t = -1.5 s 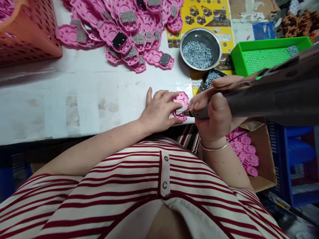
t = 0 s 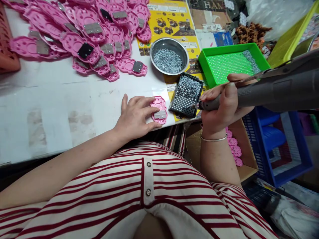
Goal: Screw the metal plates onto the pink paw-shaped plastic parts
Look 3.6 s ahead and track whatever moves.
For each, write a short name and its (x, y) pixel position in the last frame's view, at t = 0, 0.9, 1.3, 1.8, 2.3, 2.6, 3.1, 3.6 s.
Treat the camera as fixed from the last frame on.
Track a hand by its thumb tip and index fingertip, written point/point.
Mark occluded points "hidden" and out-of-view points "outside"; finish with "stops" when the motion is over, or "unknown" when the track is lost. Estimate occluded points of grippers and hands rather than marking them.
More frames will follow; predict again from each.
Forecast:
gray electric screwdriver: (262, 92) (210, 116) (207, 99) (197, 86) (203, 83) (202, 78) (248, 106) (275, 106)
pink paw-shaped part with metal plate: (158, 111) (159, 108) (160, 107) (160, 108) (161, 108) (160, 108) (134, 72) (118, 59)
left hand: (162, 123)/(160, 111) (167, 122)/(167, 120) (165, 122)/(161, 106) (164, 121)/(162, 107) (163, 120)/(162, 107) (163, 119)/(162, 106) (143, 85)/(135, 69) (132, 68)/(118, 41)
right hand: (226, 86)/(228, 77) (226, 109)/(211, 90) (193, 92)/(193, 77) (166, 86)/(170, 69) (148, 93)/(157, 73) (156, 86)/(162, 79) (224, 96)/(227, 77) (227, 96)/(226, 93)

